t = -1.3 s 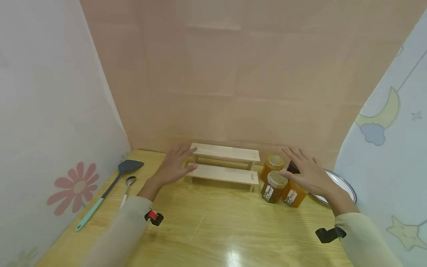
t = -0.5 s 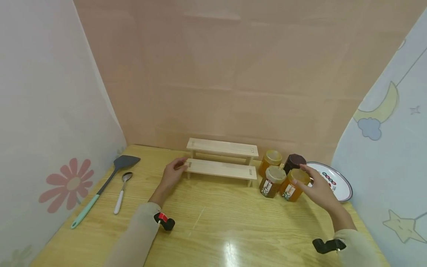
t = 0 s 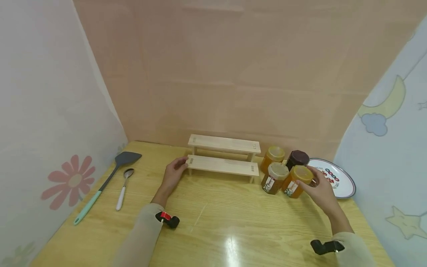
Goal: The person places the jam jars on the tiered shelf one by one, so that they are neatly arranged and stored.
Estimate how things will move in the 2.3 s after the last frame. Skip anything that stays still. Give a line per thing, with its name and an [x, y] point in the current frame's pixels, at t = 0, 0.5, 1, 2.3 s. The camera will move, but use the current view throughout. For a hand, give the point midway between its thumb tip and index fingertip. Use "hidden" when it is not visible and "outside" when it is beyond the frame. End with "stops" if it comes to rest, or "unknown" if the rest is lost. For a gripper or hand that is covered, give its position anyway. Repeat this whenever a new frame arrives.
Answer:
orange jam jar with yellow lid: [297, 182] [297, 182] [303, 184] [252, 146]
right hand: [307, 175] [307, 176] [314, 176] [260, 136]

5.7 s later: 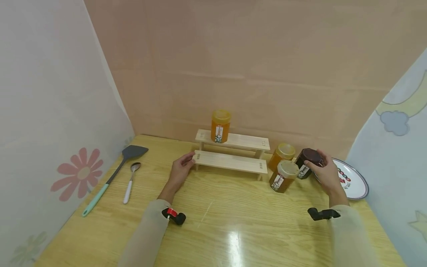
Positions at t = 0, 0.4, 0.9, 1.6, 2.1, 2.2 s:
dark purple jam jar: [307, 163] [307, 163] [309, 163] [315, 142] [291, 135] [285, 134]
right hand: [318, 155] [314, 156] [318, 155] [325, 134] [299, 126] [293, 126]

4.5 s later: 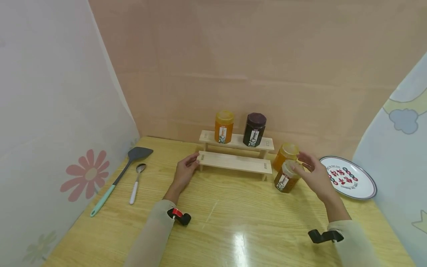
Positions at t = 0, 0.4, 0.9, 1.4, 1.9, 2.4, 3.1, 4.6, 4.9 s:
brown jam jar with pale lid: [288, 177] [288, 176] [288, 177] [289, 177] [284, 167] [255, 158] [228, 154] [221, 151] [221, 151]
right hand: [301, 160] [300, 171] [299, 171] [300, 170] [295, 158] [263, 150] [234, 146] [247, 151] [276, 150]

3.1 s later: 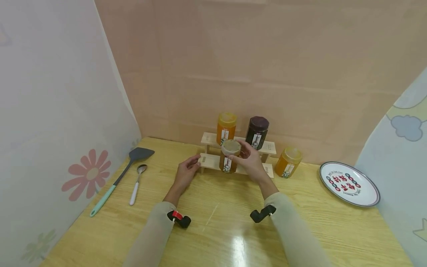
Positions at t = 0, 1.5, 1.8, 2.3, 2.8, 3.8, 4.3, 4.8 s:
golden yellow jam jar: [288, 162] [288, 162] [288, 162] [288, 162] [290, 161] [291, 158] [277, 159] [264, 160]
right hand: [236, 148] [249, 154] [278, 153] [307, 153] [299, 156] [304, 155] [289, 155] [275, 156]

